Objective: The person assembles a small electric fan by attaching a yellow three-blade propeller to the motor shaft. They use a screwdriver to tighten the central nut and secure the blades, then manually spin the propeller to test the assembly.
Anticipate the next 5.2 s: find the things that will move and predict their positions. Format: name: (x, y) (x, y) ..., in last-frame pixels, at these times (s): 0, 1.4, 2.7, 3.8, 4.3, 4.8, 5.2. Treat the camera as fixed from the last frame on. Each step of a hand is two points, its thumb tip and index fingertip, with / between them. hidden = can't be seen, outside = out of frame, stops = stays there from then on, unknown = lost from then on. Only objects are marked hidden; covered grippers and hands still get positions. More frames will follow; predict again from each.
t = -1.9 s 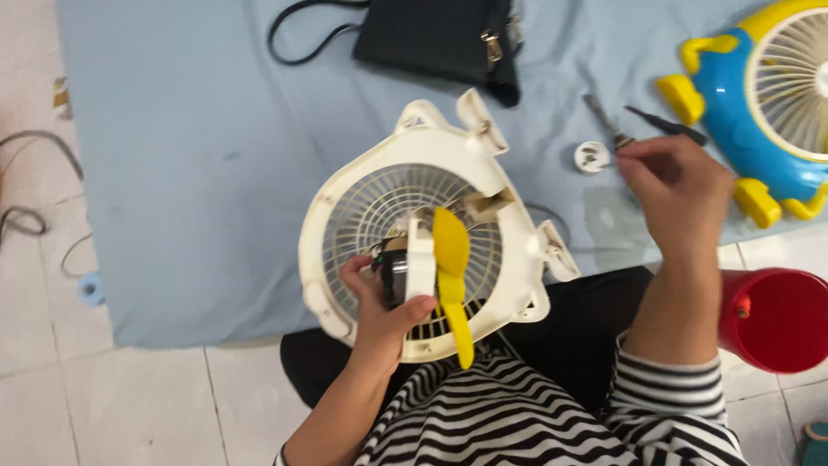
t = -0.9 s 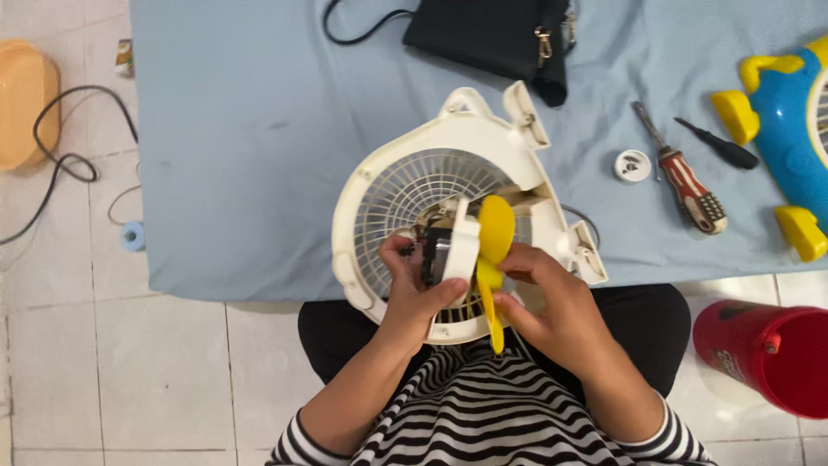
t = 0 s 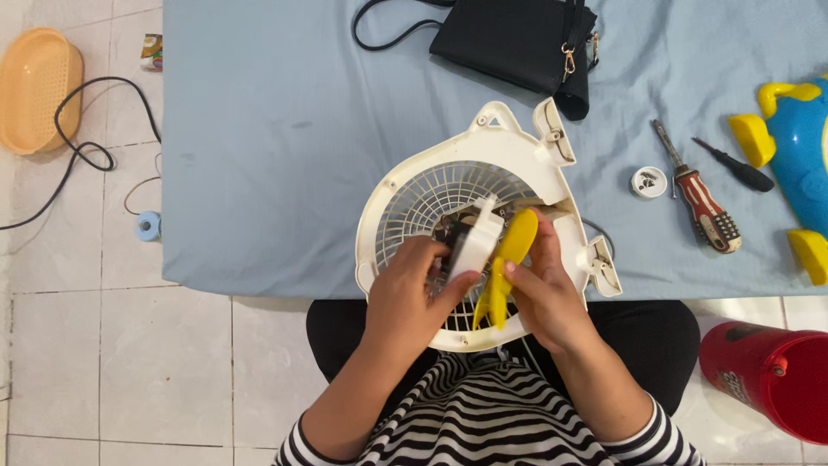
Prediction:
fan motor with yellow propeller: (489, 259) (460, 264) (468, 260) (473, 257) (475, 262) (476, 266) (468, 282)
left hand: (480, 277)/(446, 257) (395, 283)/(457, 255) (442, 275)/(411, 220) (448, 269)/(444, 245) (438, 310)/(427, 242) (476, 251)/(478, 213) (539, 243)/(552, 191)
right hand: (508, 267)/(528, 211) (487, 290)/(505, 243) (482, 309)/(488, 228) (495, 271)/(522, 182) (504, 274)/(527, 186) (501, 283)/(534, 186) (491, 284)/(527, 192)

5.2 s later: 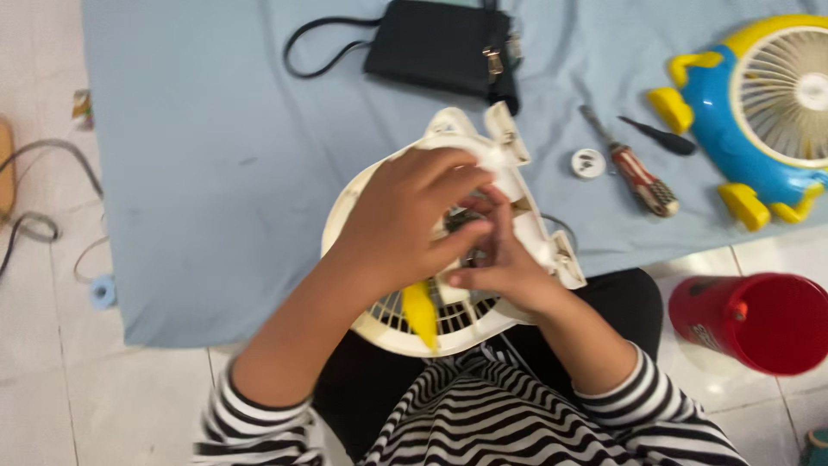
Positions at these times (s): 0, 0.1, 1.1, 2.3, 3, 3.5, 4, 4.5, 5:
fan motor with yellow propeller: (431, 282) (430, 300) (447, 258) (441, 278) (495, 287) (534, 291) (492, 279) (388, 297) (394, 288)
stars-and-stripes screwdriver: (631, 168) (631, 168) (506, 159) (338, 311) (335, 335) (341, 317) (342, 311) (352, 343) (351, 338)
left hand: (484, 233)/(487, 182) (539, 226)/(560, 178) (437, 202)/(433, 138) (325, 322)/(301, 305) (343, 371)/(281, 349) (349, 359)/(291, 336) (338, 340)/(299, 312) (351, 353)/(326, 338) (351, 346)/(324, 334)
right hand: (452, 280)/(472, 187) (444, 284)/(449, 203) (465, 276)/(474, 197) (457, 294)/(472, 202) (518, 283)/(492, 230) (569, 285)/(533, 254) (508, 290)/(502, 234) (408, 329)/(417, 243) (410, 312)/(432, 266)

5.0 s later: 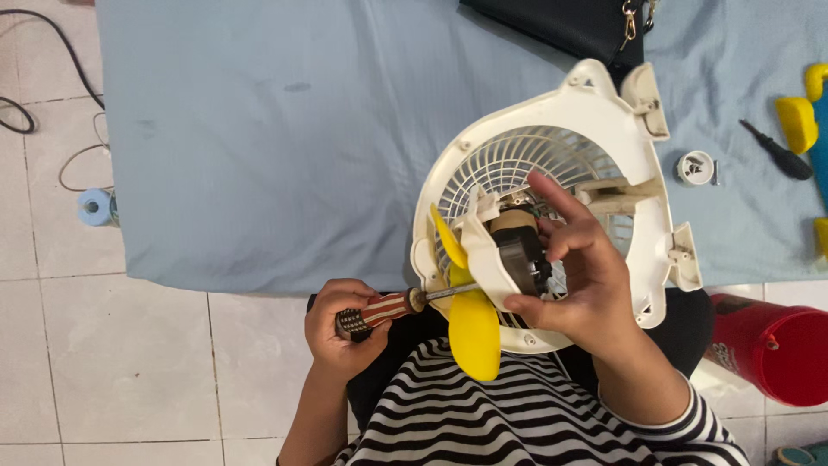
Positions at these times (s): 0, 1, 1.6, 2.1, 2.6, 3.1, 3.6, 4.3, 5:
fan motor with yellow propeller: (489, 268) (507, 247) (513, 241) (510, 243) (507, 250) (507, 248) (504, 247) (530, 222) (534, 181)
stars-and-stripes screwdriver: (391, 308) (380, 309) (387, 300) (386, 301) (387, 301) (393, 312) (400, 302) (243, 221) (277, 222)
left hand: (388, 316)/(363, 300) (395, 326)/(368, 296) (397, 317)/(376, 298) (385, 320)/(362, 291) (376, 316)/(367, 302) (383, 321)/(359, 289) (374, 309)/(369, 282) (266, 238)/(233, 238) (439, 251)/(437, 231)
right hand: (506, 300)/(550, 251) (546, 257)/(566, 230) (561, 248)/(572, 226) (554, 258)/(571, 231) (554, 271)/(574, 210) (544, 268)/(569, 203) (543, 269)/(568, 198) (575, 230)/(588, 179) (577, 172)/(584, 147)

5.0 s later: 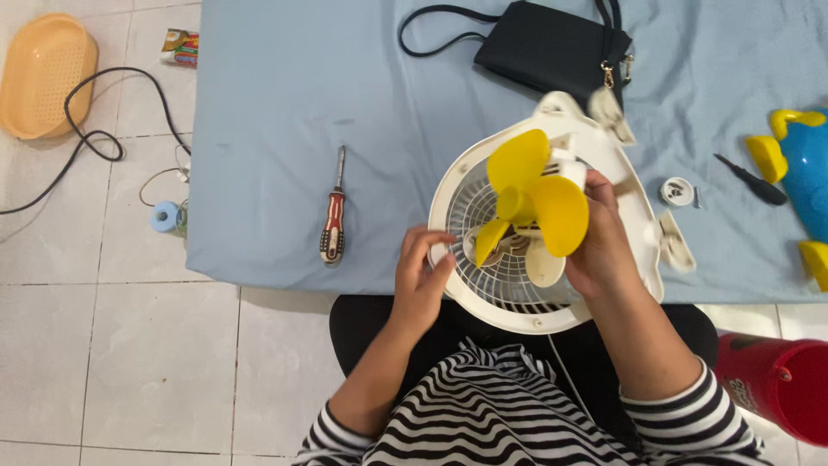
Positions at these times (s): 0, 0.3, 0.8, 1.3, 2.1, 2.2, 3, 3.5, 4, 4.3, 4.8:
fan motor with yellow propeller: (534, 201) (518, 203) (510, 200) (507, 199) (503, 203) (502, 203) (494, 196) (546, 202) (532, 193) (521, 197) (515, 203)
left hand: (456, 252)/(455, 236) (461, 268)/(430, 230) (528, 286)/(497, 243) (513, 248)/(504, 206) (497, 246)/(500, 210) (495, 243)/(501, 210) (493, 241)/(499, 182) (513, 239)/(547, 219) (489, 227)/(522, 206) (485, 230)/(514, 207) (499, 243)/(522, 230)
right hand: (567, 191)/(573, 174) (554, 208)/(569, 184) (523, 212)/(562, 183) (551, 224)/(550, 182) (527, 236)/(547, 183) (538, 232)/(561, 180) (528, 224)/(543, 192) (551, 240)/(539, 190) (537, 253)/(556, 193) (534, 251)/(558, 198) (548, 242)/(554, 192)

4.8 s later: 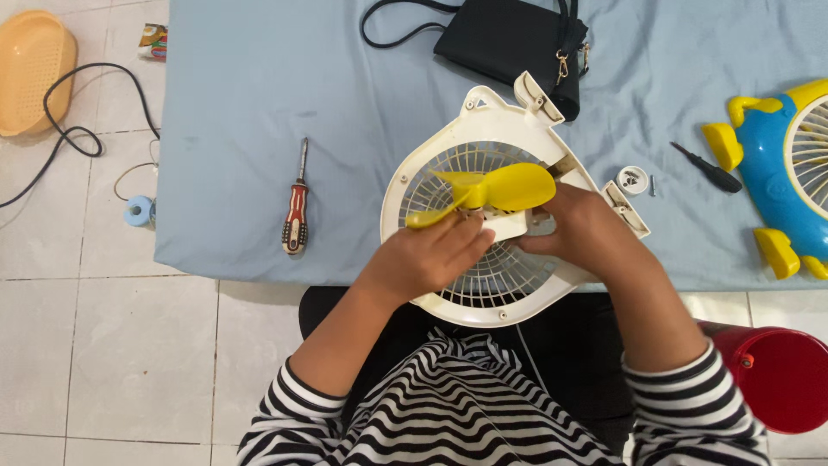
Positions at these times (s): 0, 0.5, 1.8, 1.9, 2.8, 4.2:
fan motor with yellow propeller: (483, 205) (471, 213) (481, 240) (485, 246) (472, 210) (485, 265)
left hand: (465, 244)/(485, 230) (450, 264)/(450, 260) (454, 229)/(468, 217) (455, 228)/(469, 216) (446, 203)/(464, 202) (455, 252)/(460, 237)
right hand: (519, 244)/(524, 194) (533, 226)/(525, 196) (535, 234)/(518, 207) (540, 238)/(522, 209) (524, 223)/(520, 177) (546, 236)/(534, 220)

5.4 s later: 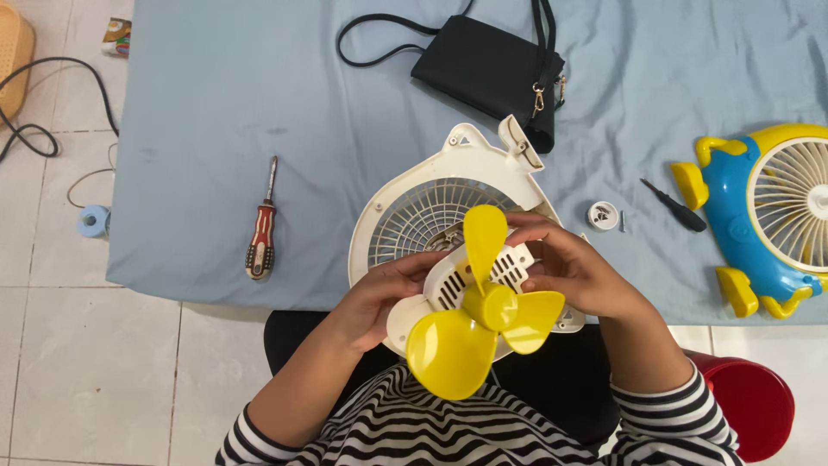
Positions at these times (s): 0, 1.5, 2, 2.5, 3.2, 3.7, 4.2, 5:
fan motor with yellow propeller: (485, 298) (475, 309) (465, 301) (477, 304) (477, 318) (477, 317) stops
left hand: (415, 287)/(451, 257) (446, 299)/(450, 252) (440, 292)/(445, 252) (449, 302)/(438, 231) (453, 303)/(436, 225) (447, 279)/(434, 226) (451, 307)/(437, 228) (453, 309)/(443, 232)
right hand: (524, 288)/(508, 247) (525, 281)/(529, 242) (576, 262)/(595, 218) (642, 234)/(646, 222) (479, 293)/(468, 273) (465, 285)/(442, 256) (465, 284)/(454, 264) (476, 292)/(459, 262)

